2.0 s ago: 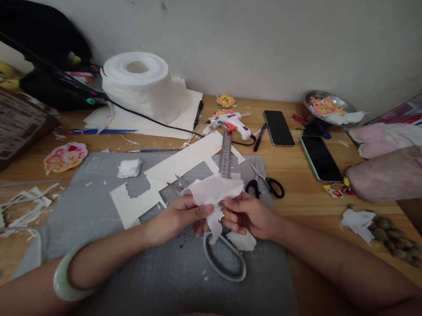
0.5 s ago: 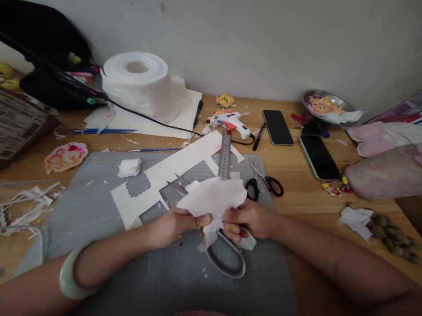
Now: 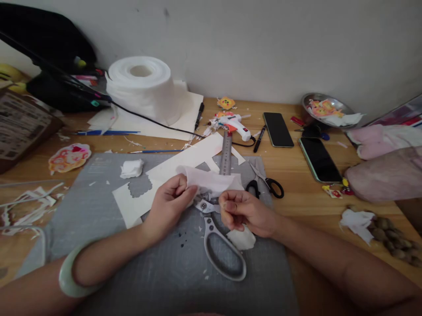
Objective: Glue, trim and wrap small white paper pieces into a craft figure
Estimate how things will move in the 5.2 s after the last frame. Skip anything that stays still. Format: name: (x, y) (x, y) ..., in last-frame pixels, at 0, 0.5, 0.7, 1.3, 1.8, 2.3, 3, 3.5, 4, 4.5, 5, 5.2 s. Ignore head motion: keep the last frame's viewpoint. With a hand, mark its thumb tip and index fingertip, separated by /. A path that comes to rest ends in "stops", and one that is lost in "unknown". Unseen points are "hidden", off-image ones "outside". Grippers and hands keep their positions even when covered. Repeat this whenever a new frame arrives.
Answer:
white tissue sheet: (211, 181) (210, 184) (212, 189) (214, 208) (227, 176) (216, 173) (214, 173) (215, 173) (217, 176) (220, 175) (218, 174) (207, 165)
small white tissue pad: (242, 239) (242, 239) (242, 239) (242, 239) (219, 187) (223, 191) (222, 192) (219, 190) (219, 192) (219, 190) (225, 213) (221, 215)
left hand: (194, 186)/(181, 196) (196, 216)/(205, 219) (213, 233)/(222, 237) (239, 237)/(237, 238) (214, 187)/(216, 184) (219, 198)/(217, 189) (217, 200)/(216, 191) (217, 196)/(212, 189) (216, 198)/(214, 190) (217, 195)/(213, 187) (207, 191)/(208, 186) (205, 203)/(213, 193)
right hand: (222, 203)/(227, 209) (220, 209)/(224, 216) (221, 211)/(221, 216) (246, 207)/(247, 207) (236, 193)/(237, 193) (239, 195)/(233, 193) (236, 196)/(232, 197) (232, 205)/(223, 195) (228, 213)/(222, 210) (231, 208)/(221, 197) (228, 211)/(231, 211) (225, 219)/(224, 210)

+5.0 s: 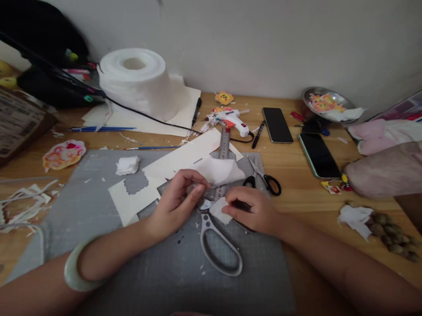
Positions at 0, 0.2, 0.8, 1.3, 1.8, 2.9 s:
white tissue sheet: (214, 170) (202, 161) (240, 187) (234, 219) (227, 199) (224, 205)
small white tissue pad: (221, 211) (217, 212) (221, 221) (215, 238) stops
left hand: (203, 188)/(204, 183) (200, 200)/(208, 190) (207, 207)/(211, 198) (215, 221)/(223, 197) (210, 196)/(210, 178) (207, 210)/(210, 208)
right hand: (224, 208)/(227, 208) (221, 216)/(221, 207) (232, 204)/(228, 194) (236, 204)/(236, 201) (230, 210)/(225, 193) (229, 225)/(221, 212)

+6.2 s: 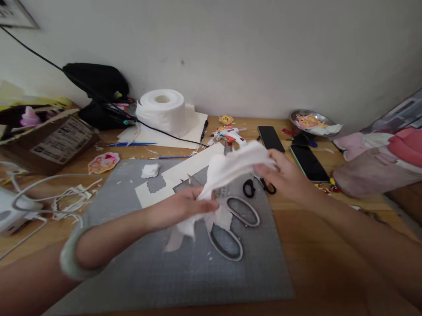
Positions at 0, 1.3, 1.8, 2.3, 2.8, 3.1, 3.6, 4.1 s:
white tissue sheet: (221, 177) (224, 190) (220, 191) (222, 193) (220, 195) (220, 196) (219, 197) (217, 199)
left hand: (201, 258)/(204, 242) (225, 191)/(227, 176) (220, 193)/(223, 178) (226, 196)/(225, 188) (225, 200)/(225, 207) (222, 196)/(227, 204) (223, 204)/(227, 192) (226, 189)/(229, 202)

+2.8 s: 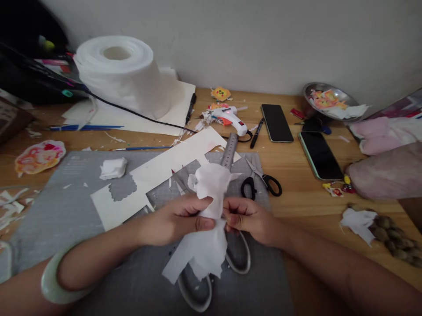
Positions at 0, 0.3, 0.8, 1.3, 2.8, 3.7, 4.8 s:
white tissue sheet: (210, 215) (209, 221) (209, 215) (206, 221) (210, 222) (209, 211) (205, 207)
left hand: (218, 225)/(218, 233) (211, 228)/(220, 230) (214, 226)/(220, 206) (219, 207)/(223, 221) (217, 207)/(219, 212) (217, 222)/(219, 210) (207, 223)/(213, 207)
right hand: (226, 218)/(229, 224) (240, 213)/(235, 218) (224, 212)/(219, 211) (222, 215)/(224, 220) (218, 213)/(218, 214) (222, 209)/(219, 210) (227, 203)/(228, 211)

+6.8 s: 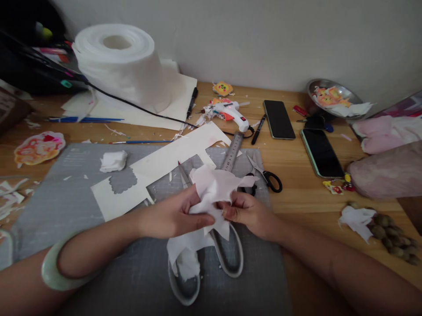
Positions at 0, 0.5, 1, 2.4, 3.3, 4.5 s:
white tissue sheet: (210, 202) (210, 202) (210, 202) (210, 202) (214, 201) (213, 219)
left hand: (217, 220)/(225, 199) (217, 222)/(225, 205) (216, 225)/(219, 210) (215, 229)/(224, 209) unknown
right hand: (222, 210)/(220, 210) (221, 214)/(223, 215) (221, 216)/(223, 213) (225, 201)/(225, 210) (227, 202)/(229, 210) (224, 211)/(220, 209)

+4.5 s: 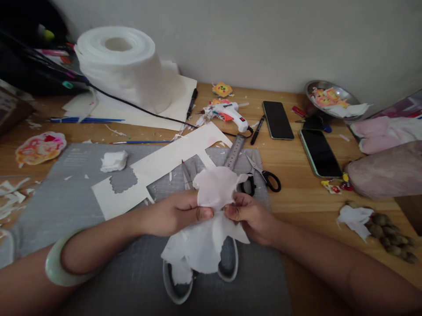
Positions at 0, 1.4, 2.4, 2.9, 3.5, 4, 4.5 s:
left hand: (217, 213)/(219, 218) (217, 210)/(221, 216) (210, 222)/(218, 210) (226, 226)/(224, 219) (218, 207)/(221, 221) (216, 209)/(226, 197) (205, 216)/(224, 209)
right hand: (224, 210)/(219, 207) (223, 211)/(223, 219) (224, 201)/(218, 202) (215, 211)/(213, 212) (230, 196)/(230, 202) (225, 195)/(228, 202) (226, 195)/(230, 202)

